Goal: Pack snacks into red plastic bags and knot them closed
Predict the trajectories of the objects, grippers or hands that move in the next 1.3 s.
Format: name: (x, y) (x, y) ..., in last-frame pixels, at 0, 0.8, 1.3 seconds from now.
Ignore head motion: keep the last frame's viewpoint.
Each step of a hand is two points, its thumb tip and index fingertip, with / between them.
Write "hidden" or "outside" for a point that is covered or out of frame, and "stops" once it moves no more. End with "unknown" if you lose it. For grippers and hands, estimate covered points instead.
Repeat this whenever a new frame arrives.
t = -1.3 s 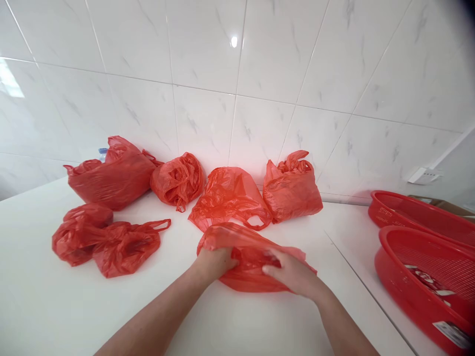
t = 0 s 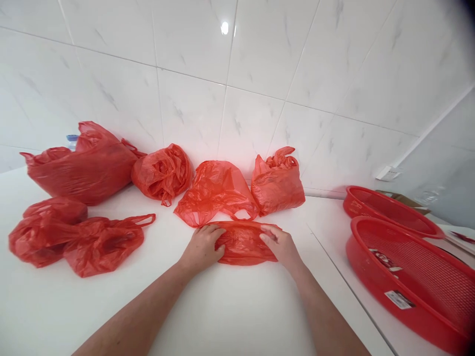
red plastic colander basket: (414, 282) (451, 293) (454, 295)
right hand: (262, 236)/(261, 227) (378, 296)/(376, 286) (373, 323)/(363, 299)

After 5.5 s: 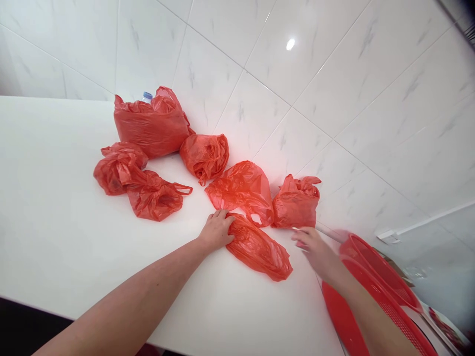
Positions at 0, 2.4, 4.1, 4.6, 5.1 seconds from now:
red plastic colander basket: (367, 321) hidden hidden (369, 305) (369, 305)
red and white snack packet: hidden hidden hidden (379, 339) (348, 283)
red snack packet with yellow lettering: hidden hidden hidden (365, 311) (344, 266)

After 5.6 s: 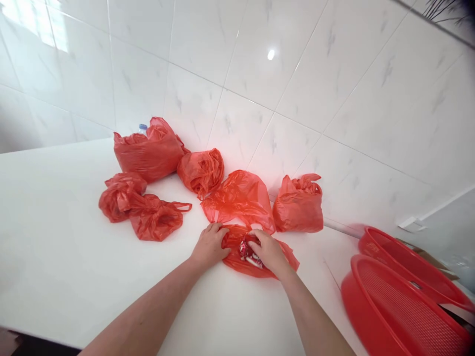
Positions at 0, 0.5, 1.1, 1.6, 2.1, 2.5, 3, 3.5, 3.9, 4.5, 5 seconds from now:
red and white snack packet: (243, 249) (243, 249) (255, 240) (250, 242) (249, 243) (243, 243) (238, 242) (234, 242) (242, 239) (236, 241) (236, 241)
red snack packet with yellow lettering: (295, 248) (246, 237) (246, 237) (251, 240) (255, 245) (254, 246) (265, 243) (274, 237) stops
left hand: (228, 248)/(230, 231) (218, 241)/(224, 223) (235, 242)/(239, 232) (235, 252)/(241, 231) (237, 249)/(243, 232) (236, 249)/(241, 234) (235, 250)/(240, 235) (233, 248)/(238, 234) (244, 246)/(246, 228) (223, 231)/(223, 214) (222, 233)/(222, 216)
right hand: (253, 241)/(247, 236) (268, 240)/(263, 242) (254, 245)/(252, 237) (255, 249)/(252, 245) (260, 240)/(256, 236) (256, 241)/(249, 241) (257, 237)/(254, 230) (254, 241)/(248, 239) (258, 249)/(261, 248) (253, 259)/(258, 255) (256, 250)/(262, 247)

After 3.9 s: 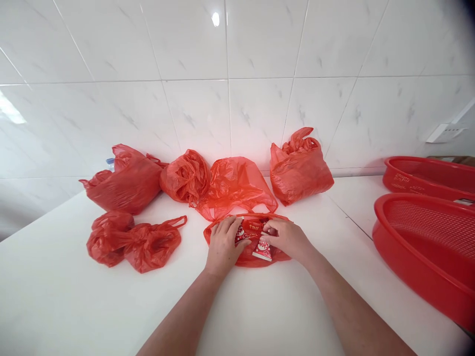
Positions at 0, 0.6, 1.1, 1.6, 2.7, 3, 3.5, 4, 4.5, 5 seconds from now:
red plastic bag: (251, 240) (251, 242) (253, 243) (255, 242) (263, 240) (264, 258) (265, 273) (264, 274) (261, 279) (259, 269)
red and white snack packet: (240, 234) (237, 237) (237, 237) (237, 237) (247, 251) (250, 256) hidden hidden hidden hidden
red and white snack packet: (263, 247) (262, 251) (258, 245) (257, 237) (265, 249) (269, 254) hidden hidden hidden hidden
left hand: (247, 240)/(242, 221) (220, 233)/(215, 216) (221, 235)/(215, 218) (214, 230)/(206, 218) (214, 230)/(219, 217) (223, 229)/(231, 225) (234, 254)/(242, 227) (241, 261)/(244, 228) (246, 265)/(251, 231) (228, 231)/(230, 221)
right hand: (262, 237)/(265, 235) (262, 248)/(266, 243) (260, 239)/(265, 234) (290, 217)/(300, 224) (325, 198)/(322, 201) (291, 210)/(277, 213) (250, 247)/(241, 250) (245, 242)/(241, 244) (242, 250)/(239, 252) (258, 232)/(262, 235)

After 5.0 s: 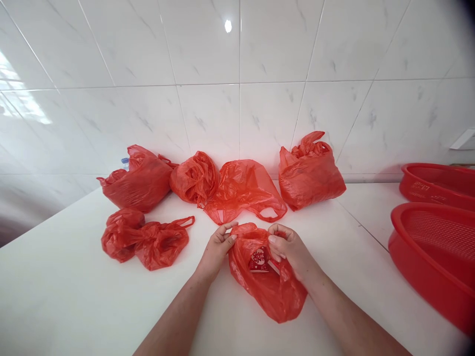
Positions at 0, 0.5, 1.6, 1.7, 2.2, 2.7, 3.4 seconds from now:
red plastic bag: (267, 274) (270, 277) (272, 283) (272, 279) (269, 283) (273, 277) (286, 250)
left hand: (237, 234)/(238, 223) (251, 241)/(257, 247) (251, 245)/(256, 251) (248, 242)/(252, 248) (253, 248)/(254, 252) (251, 250)/(254, 255) (253, 258)/(257, 265)
right hand: (268, 236)/(272, 240) (284, 221)/(265, 227) (267, 229)/(256, 243) (268, 233)/(255, 244) (264, 249)/(255, 242) (271, 232)/(273, 225) (307, 219)/(310, 215)

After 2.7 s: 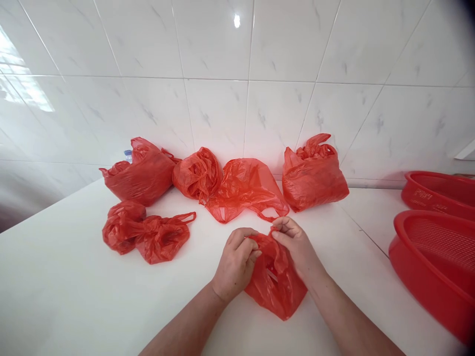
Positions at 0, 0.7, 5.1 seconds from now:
red plastic bag: (275, 277) (288, 250) hidden
left hand: (254, 249)/(257, 255) (256, 257)/(260, 264) (4, 238)/outside
right hand: (274, 232)/(276, 225) (309, 221)/(312, 217) (257, 235)/(254, 231)

